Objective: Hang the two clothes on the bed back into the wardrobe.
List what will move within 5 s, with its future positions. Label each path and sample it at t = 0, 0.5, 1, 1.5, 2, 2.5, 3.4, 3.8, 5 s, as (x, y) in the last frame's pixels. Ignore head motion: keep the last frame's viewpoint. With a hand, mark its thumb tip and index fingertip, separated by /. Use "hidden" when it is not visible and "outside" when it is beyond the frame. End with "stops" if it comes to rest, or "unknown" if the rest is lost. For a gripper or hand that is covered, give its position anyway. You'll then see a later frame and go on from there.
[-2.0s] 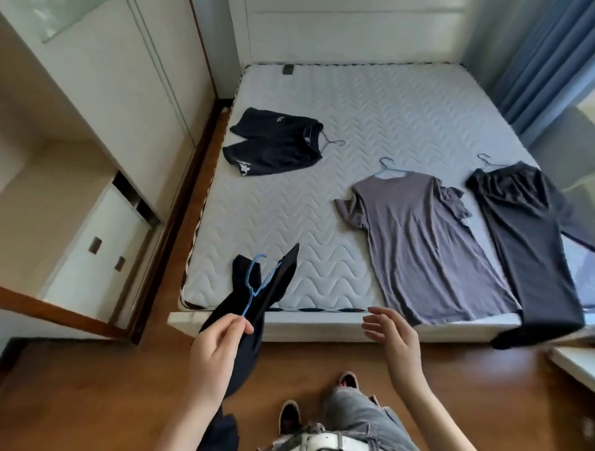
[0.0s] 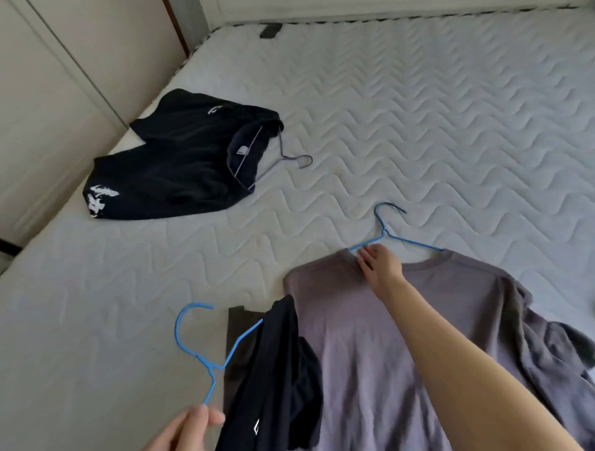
gray T-shirt on blue hanger: (409, 363) (441, 431) outside hidden hidden hidden hidden outside outside
right hand: (369, 249)/(360, 244) (434, 300)/(417, 299) unknown

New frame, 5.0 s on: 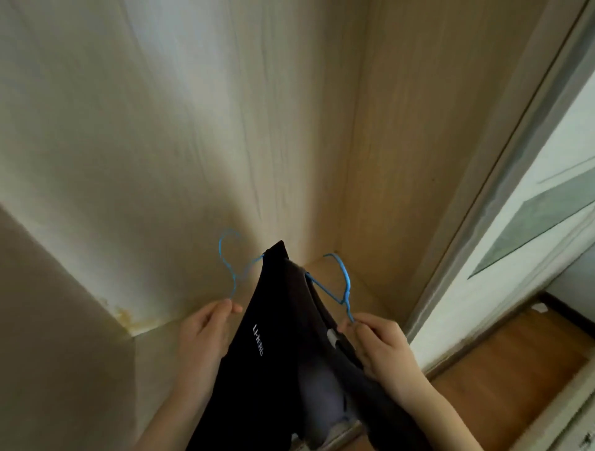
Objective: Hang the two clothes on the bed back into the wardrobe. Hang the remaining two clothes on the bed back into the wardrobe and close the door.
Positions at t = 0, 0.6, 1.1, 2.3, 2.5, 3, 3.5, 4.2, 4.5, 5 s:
black T-shirt on blue hanger: (256, 381) (276, 214) (248, 103) (260, 130) (257, 153) (256, 149) hidden hidden hidden hidden
gray T-shirt on blue hanger: (325, 377) (315, 217) (324, 125) (331, 141) (322, 162) (312, 177) hidden hidden hidden hidden
left hand: (225, 300)/(239, 312) (222, 169)/(245, 175) outside outside outside (195, 349)/(193, 332) outside unknown
right hand: (354, 324)/(343, 338) (329, 166)/(321, 172) outside outside outside (254, 315)/(239, 320) outside outside unknown

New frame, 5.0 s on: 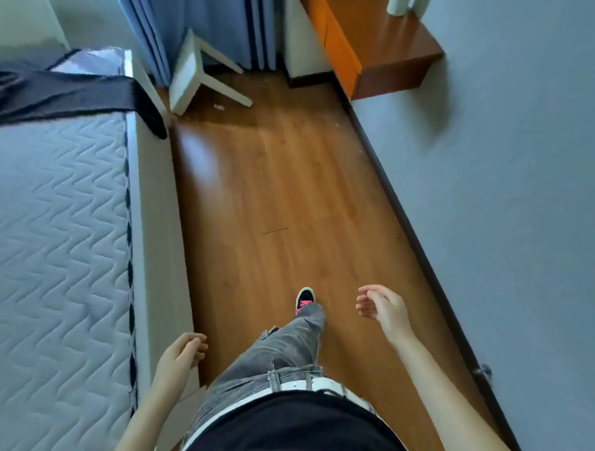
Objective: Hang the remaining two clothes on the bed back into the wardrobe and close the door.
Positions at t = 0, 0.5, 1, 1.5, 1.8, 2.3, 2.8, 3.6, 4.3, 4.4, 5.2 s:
dark trousers on purple hanger: (70, 95) (70, 95) (70, 95) (70, 95) (70, 95) (70, 95) (70, 95) (15, 96) outside outside (62, 20)
left hand: (197, 340)/(209, 342) (273, 140)/(281, 142) (243, 122)/(250, 117) (172, 82)/(177, 77) (147, 66)/(151, 61) (150, 67)/(151, 63) (74, 71)/(77, 67) outside outside outside outside
right hand: (370, 292)/(359, 294) (393, 159)/(384, 161) (308, 57)/(304, 63) (238, 20)/(237, 24) (203, 6)/(202, 11) outside (93, 10)/(94, 17) (16, 89)/(5, 86) outside outside (58, 0)/(64, 1)

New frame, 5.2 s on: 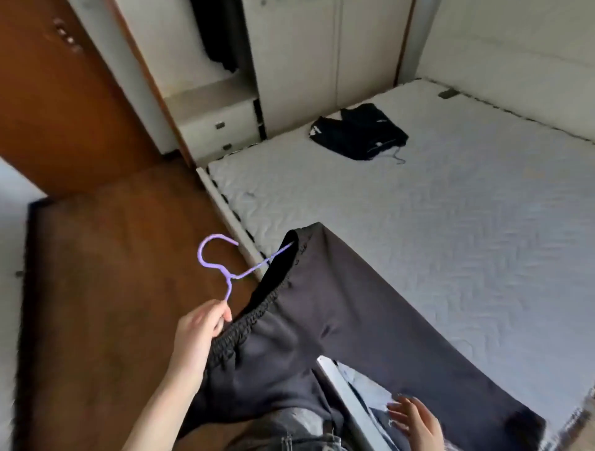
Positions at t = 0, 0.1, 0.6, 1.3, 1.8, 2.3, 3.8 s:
dark trousers on purple hanger: (330, 335) (294, 343) (118, 382) (72, 311) (66, 229) (82, 165) (225, 80)
left hand: (226, 307)/(225, 325) (173, 344)/(174, 363) outside outside outside (39, 100)/(39, 103) (216, 34)/(214, 35)
right hand: (402, 404)/(389, 405) (379, 393)/(367, 394) (242, 352)/(234, 357) (186, 243)/(176, 247) (123, 144)/(116, 150) (135, 116)/(132, 121) (234, 82)/(233, 82)

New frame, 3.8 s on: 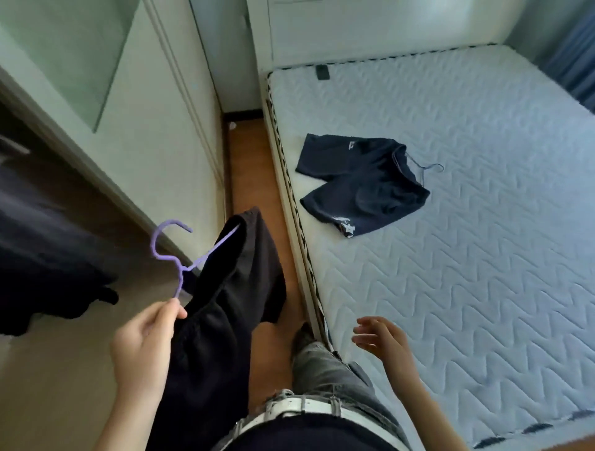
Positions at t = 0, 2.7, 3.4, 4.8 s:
dark trousers on purple hanger: (218, 335) (250, 15) (220, 37) (186, 286)
navy shorts on purple hanger: (364, 184) (339, 30) (280, 62) (209, 229)
left hand: (178, 304)/(186, 316) outside/(238, 1) (205, 16)/(209, 30) (150, 259)/(168, 270)
right hand: (372, 324)/(357, 325) (340, 17)/(337, 14) (286, 28)/(283, 34) (193, 215)/(199, 213)

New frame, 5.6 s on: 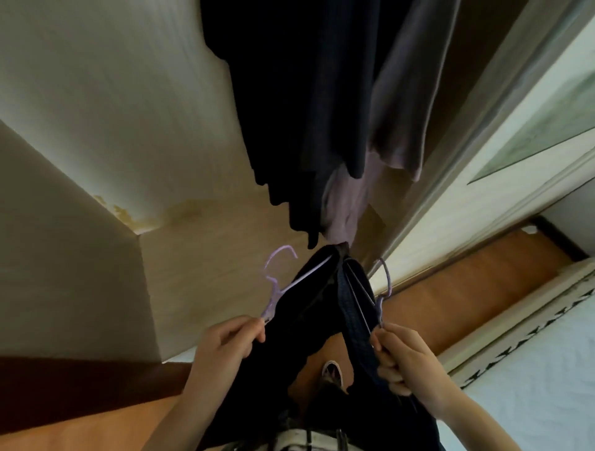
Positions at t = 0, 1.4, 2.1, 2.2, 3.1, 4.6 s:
dark trousers on purple hanger: (274, 358) hidden outside outside outside outside
navy shorts on purple hanger: (381, 391) outside outside outside outside outside

